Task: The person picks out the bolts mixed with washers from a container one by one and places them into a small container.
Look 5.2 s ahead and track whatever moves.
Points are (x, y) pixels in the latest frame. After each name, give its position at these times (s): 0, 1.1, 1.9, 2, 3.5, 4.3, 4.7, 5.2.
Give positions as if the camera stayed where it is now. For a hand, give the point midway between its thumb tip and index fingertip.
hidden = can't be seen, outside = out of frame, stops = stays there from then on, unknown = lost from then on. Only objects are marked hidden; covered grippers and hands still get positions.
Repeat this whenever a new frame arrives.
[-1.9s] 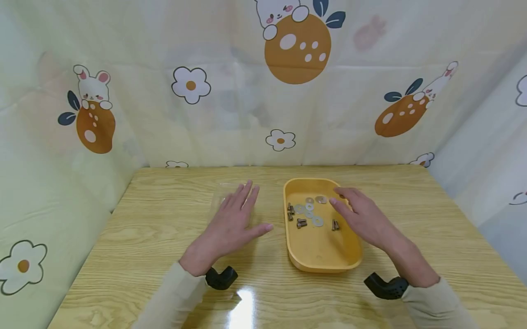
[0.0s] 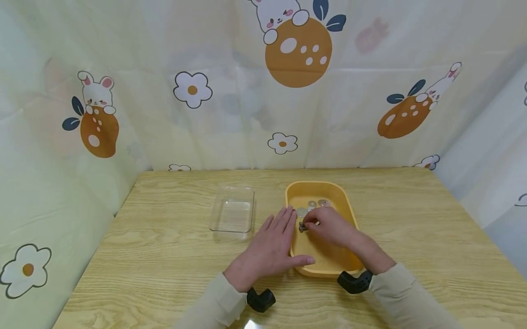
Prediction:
short steel bolt: (302, 225) hidden hidden hidden hidden hidden hidden (297, 214)
right hand: (311, 223) (315, 229) (313, 216) (310, 216) (305, 219) (306, 218) (306, 216) (304, 208)

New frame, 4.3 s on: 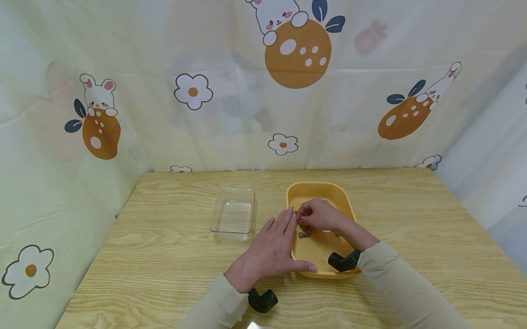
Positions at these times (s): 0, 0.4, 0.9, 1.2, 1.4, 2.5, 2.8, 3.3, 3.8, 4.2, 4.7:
short steel bolt: hidden hidden (297, 215) (300, 209) (297, 208) (264, 207) (260, 207) (255, 209) (250, 212) (244, 216) hidden
right hand: (307, 219) (306, 216) (305, 208) (302, 203) (300, 200) (271, 200) (266, 201) (261, 203) (256, 205) (252, 210) (251, 215)

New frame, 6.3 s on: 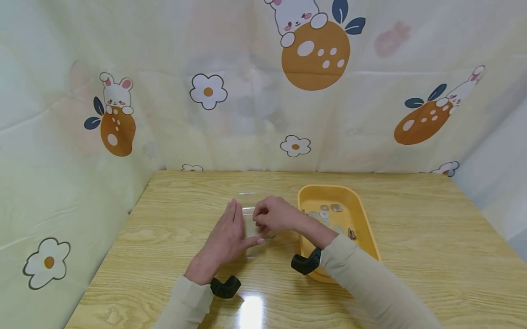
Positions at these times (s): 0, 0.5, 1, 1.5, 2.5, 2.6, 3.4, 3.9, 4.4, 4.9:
left hand: (260, 219) (263, 218) (277, 217) unknown
right hand: (264, 219) (278, 212) (299, 207) (316, 208) (323, 238) (322, 241) (318, 240) (322, 238) (323, 232) (318, 230)

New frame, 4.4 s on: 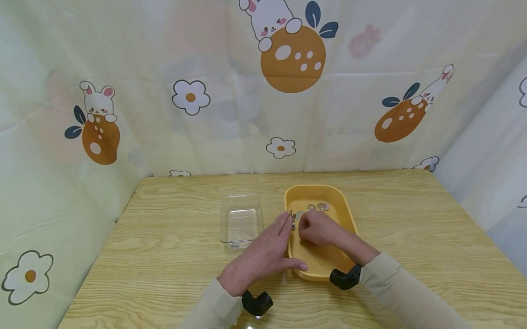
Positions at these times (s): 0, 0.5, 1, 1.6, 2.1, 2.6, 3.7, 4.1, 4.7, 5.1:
short steel bolt: hidden hidden hidden hidden hidden (295, 222) (278, 220) (267, 219) (255, 219) hidden
right hand: (309, 231) (305, 229) (302, 230) (302, 228) (302, 223) (300, 217) (280, 214) (270, 212) (257, 212) (253, 215)

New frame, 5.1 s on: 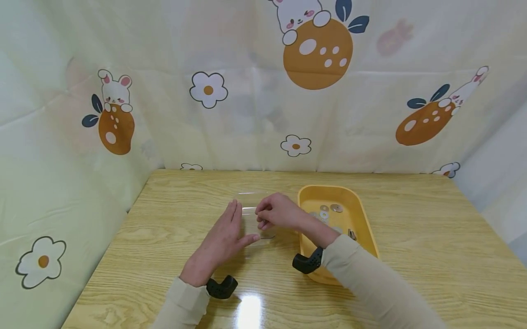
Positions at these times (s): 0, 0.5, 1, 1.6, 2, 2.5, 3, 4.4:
left hand: (258, 217) (258, 218) (257, 217) (258, 218) (258, 218) (260, 217) (270, 216) (317, 231)
right hand: (266, 213) (266, 219) (264, 226) (263, 219) (271, 214) (288, 208) (304, 204) (320, 213)

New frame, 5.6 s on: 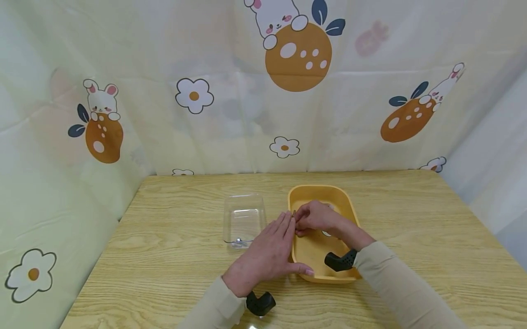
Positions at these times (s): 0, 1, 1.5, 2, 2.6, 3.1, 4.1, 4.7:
short steel bolt: hidden (302, 227) (304, 225) (303, 223) (303, 219) (306, 212) (286, 206) (270, 213)
right hand: (302, 222) (307, 221) (308, 220) (307, 218) (308, 213) (311, 205) (291, 201) (275, 207)

